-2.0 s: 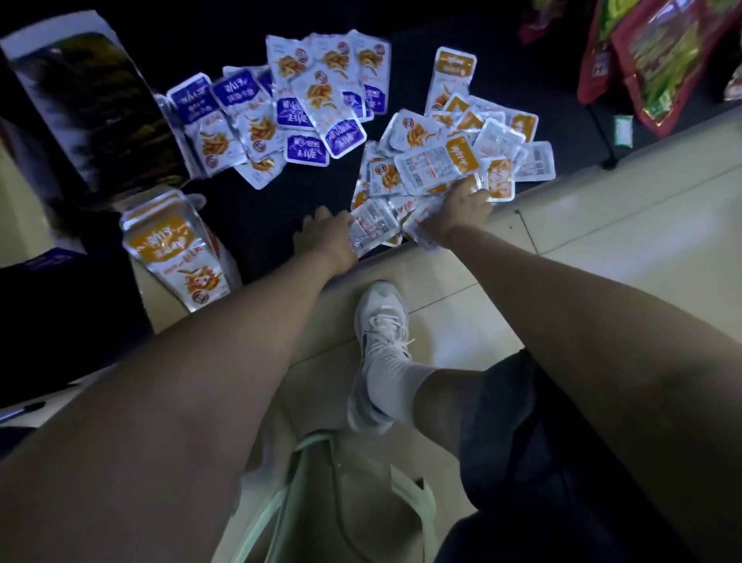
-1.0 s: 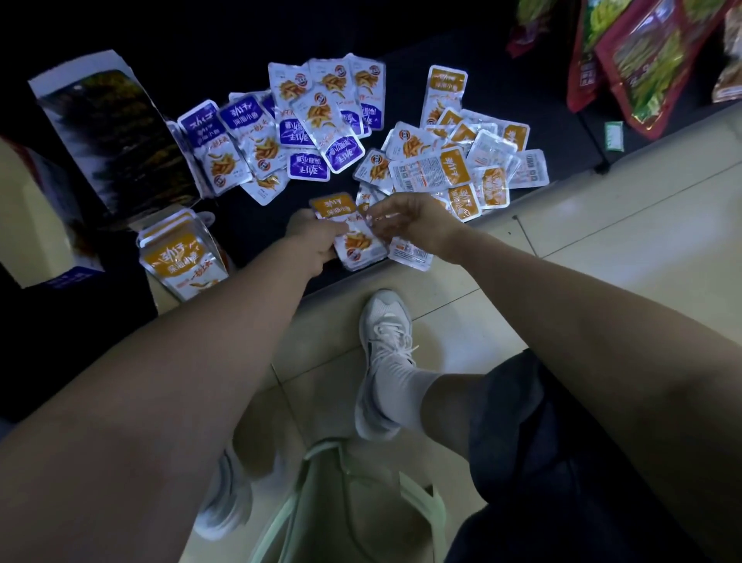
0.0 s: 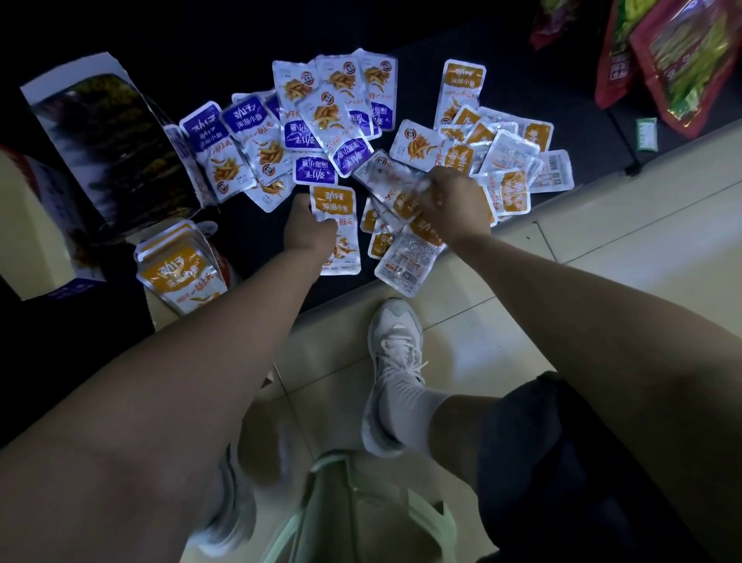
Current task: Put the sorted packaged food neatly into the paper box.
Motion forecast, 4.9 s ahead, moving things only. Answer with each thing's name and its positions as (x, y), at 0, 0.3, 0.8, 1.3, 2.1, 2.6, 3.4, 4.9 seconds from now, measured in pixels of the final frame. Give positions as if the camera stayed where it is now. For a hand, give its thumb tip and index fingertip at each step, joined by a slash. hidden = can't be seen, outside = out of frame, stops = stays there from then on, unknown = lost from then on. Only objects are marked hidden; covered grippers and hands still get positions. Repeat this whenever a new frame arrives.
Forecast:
bunch of orange-and-white snack packets: (336, 230) (332, 230) (352, 259) (354, 257) (331, 237) (349, 242) (355, 233) (322, 252)
orange-and-white snack packet: (395, 187) (396, 241) (376, 256) (380, 258) (332, 237) hidden hidden hidden
orange-and-white snack packet: hidden hidden hidden hidden (418, 187) (378, 228) (371, 227) (323, 254)
left hand: (327, 218)/(327, 203) (319, 211)/(325, 199) (375, 248)/(373, 248) (381, 241)/(380, 240) (329, 222)/(318, 215) (364, 231)/(361, 226) (337, 199)/(343, 216) (333, 244)/(322, 227)
right hand: (424, 191)/(424, 187) (412, 222)/(401, 213) (389, 221)/(382, 207) (389, 223)/(382, 212) (424, 193)/(427, 211) (385, 239)/(394, 217) (385, 243)/(401, 220) (413, 244)/(406, 227)

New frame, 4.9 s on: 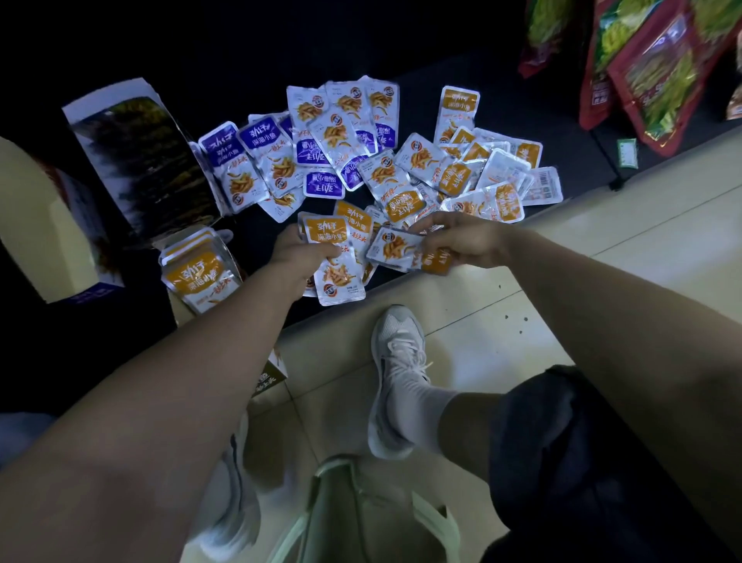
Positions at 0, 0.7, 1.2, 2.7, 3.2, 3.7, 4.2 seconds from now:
bunch of orange-and-white snack packets: (332, 258) (350, 264) (321, 245) (209, 264) (213, 288) stops
orange-and-white snack packet: (333, 260) (352, 267) hidden hidden hidden hidden hidden
orange-and-white snack packet: (409, 252) (383, 251) (329, 225) (212, 265) hidden hidden hidden
left hand: (342, 250)/(332, 235) (361, 260)/(353, 237) (313, 237)/(319, 225) (191, 305)/(175, 276) (184, 287)/(163, 254) (189, 298)/(158, 261) (201, 310)/(172, 261)
right hand: (416, 251)/(409, 235) (379, 240)/(387, 225) (321, 232)/(325, 213) (211, 274)/(217, 259) (227, 283)/(224, 251) (229, 275)/(207, 238) (224, 289)/(202, 228)

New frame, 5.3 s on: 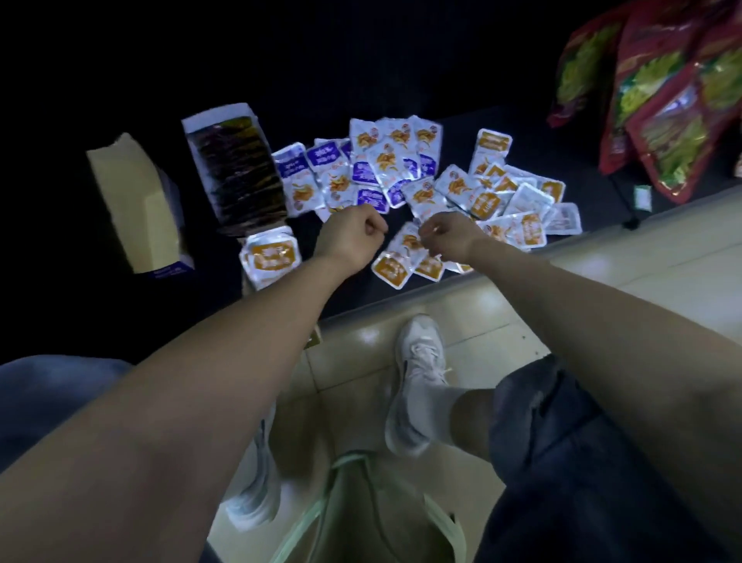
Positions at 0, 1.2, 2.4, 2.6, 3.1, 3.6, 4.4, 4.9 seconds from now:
bunch of orange-and-white snack packets: (400, 255) (398, 249) (392, 252) (395, 250) (398, 256) (401, 254) (364, 246) (362, 249)
orange-and-white snack packet: hidden hidden (435, 280) (433, 268) (423, 261) hidden hidden hidden
orange-and-white snack packet: hidden hidden (512, 231) (512, 231) (512, 231) (505, 238) (424, 254) (425, 260)
left hand: (375, 231)/(383, 229) (407, 249)/(391, 241) (386, 245)/(385, 242) (393, 250)/(389, 243) (397, 258)/(395, 252) (399, 255)/(403, 248) (364, 246)/(363, 241) (358, 249)/(356, 241)
right hand: (422, 241)/(421, 238) (393, 246)/(419, 240) (424, 276)/(417, 258) (425, 262)/(423, 254) (434, 241)/(434, 243) (495, 242)/(491, 216) (420, 250)/(399, 236) (426, 266)/(443, 237)

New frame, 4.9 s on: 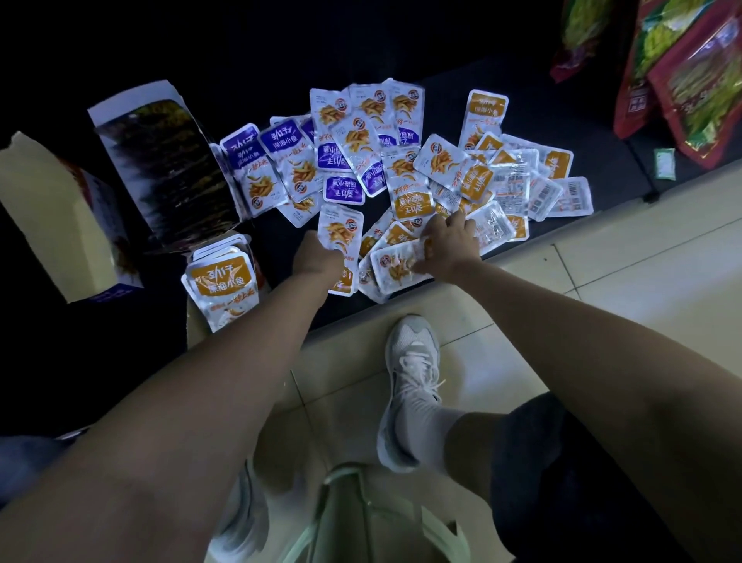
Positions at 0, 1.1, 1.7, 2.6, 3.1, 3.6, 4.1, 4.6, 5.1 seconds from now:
bunch of orange-and-white snack packets: (339, 248) (324, 243) (322, 235) (234, 287) (226, 277) (235, 296) (233, 298) (214, 289) (214, 289)
orange-and-white snack packet: (410, 262) (386, 260) (382, 241) (185, 354) (183, 313) (198, 324) (194, 334) hidden hidden
bunch of orange-and-white snack packets: hidden hidden hidden hidden hidden (361, 265) (361, 265) (378, 256) (393, 248)
left hand: (332, 252)/(330, 241) (319, 247)/(303, 234) (321, 244)/(307, 224) (224, 307)/(226, 281) (198, 329)/(190, 299) (216, 324)/(216, 296) (208, 317)/(203, 296) (236, 255)/(246, 226) (390, 257)/(384, 247)
right hand: (413, 265)/(432, 229) (408, 262)/(407, 227) (404, 226)/(401, 220) (217, 313)/(212, 287) (217, 293)/(226, 263) (230, 305)/(246, 269) (225, 317)/(263, 267) (312, 287)/(326, 264) (437, 267)/(440, 244)

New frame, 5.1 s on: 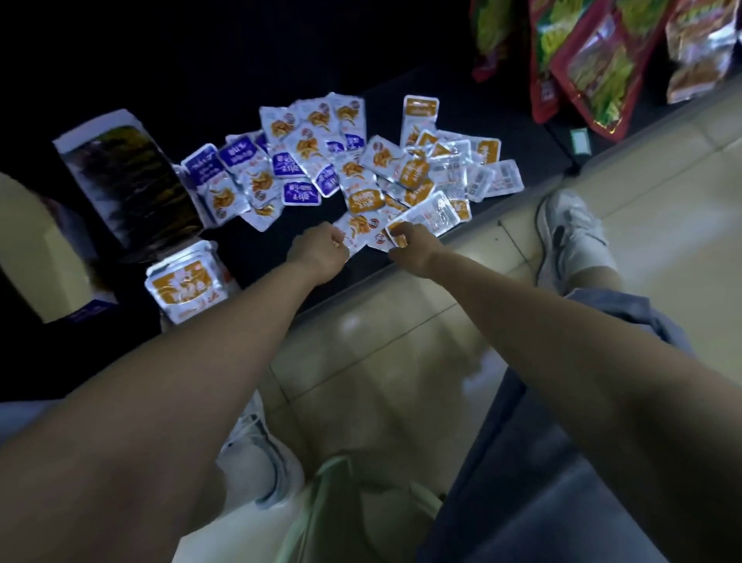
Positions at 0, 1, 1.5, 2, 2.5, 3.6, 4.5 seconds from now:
bunch of orange-and-white snack packets: (345, 234) (324, 235) (320, 240) (317, 241) (327, 241) (336, 233) (306, 244)
orange-and-white snack packet: hidden (362, 237) (370, 229) (363, 236) (354, 227) (339, 234) (309, 248)
left hand: (344, 244)/(339, 237) (320, 233)/(311, 231) (311, 239)/(308, 233) (307, 243)/(310, 237) (319, 243)/(326, 240) (338, 224)/(342, 221) (305, 236)/(299, 233)
right hand: (389, 250)/(392, 230) (375, 256)/(377, 218) (355, 252)/(396, 207) (362, 256)/(372, 198) (368, 222)/(374, 214) (341, 224)/(353, 231) (363, 264)/(351, 221)

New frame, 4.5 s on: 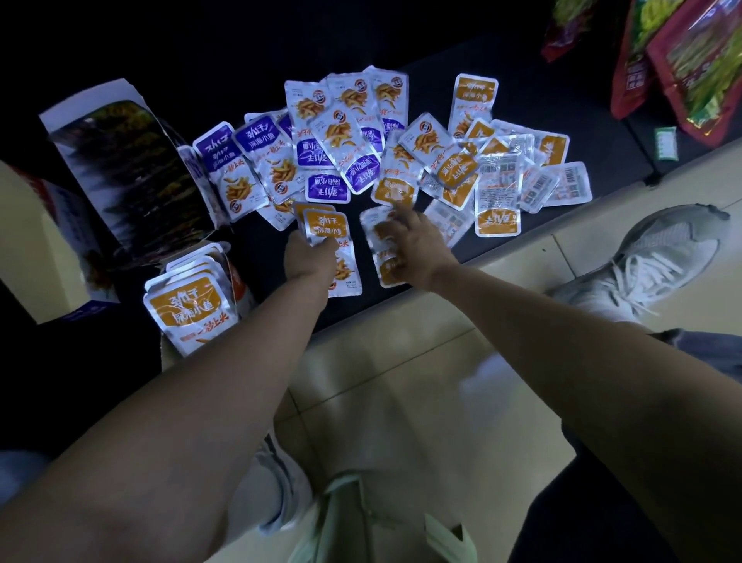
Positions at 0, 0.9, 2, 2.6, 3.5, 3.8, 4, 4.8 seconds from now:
bunch of orange-and-white snack packets: (332, 251) (325, 256) (334, 261) (316, 241) (194, 317) (190, 322) (193, 331) (194, 324)
orange-and-white snack packet: (385, 246) (403, 252) (374, 255) (320, 226) (197, 318) hidden hidden hidden
left hand: (330, 241)/(323, 235) (325, 248)/(319, 237) (330, 254)/(337, 249) (307, 238)/(301, 231) (169, 329)/(171, 292) (175, 338)/(168, 291) (178, 342)/(163, 293) (179, 346)/(142, 284)
right hand: (393, 276)/(384, 225) (405, 260)/(398, 205) (379, 270)/(375, 257) (313, 264)/(313, 251) (203, 342)/(218, 246) (210, 336)/(212, 258) (216, 338)/(216, 264) (201, 331)/(178, 256)

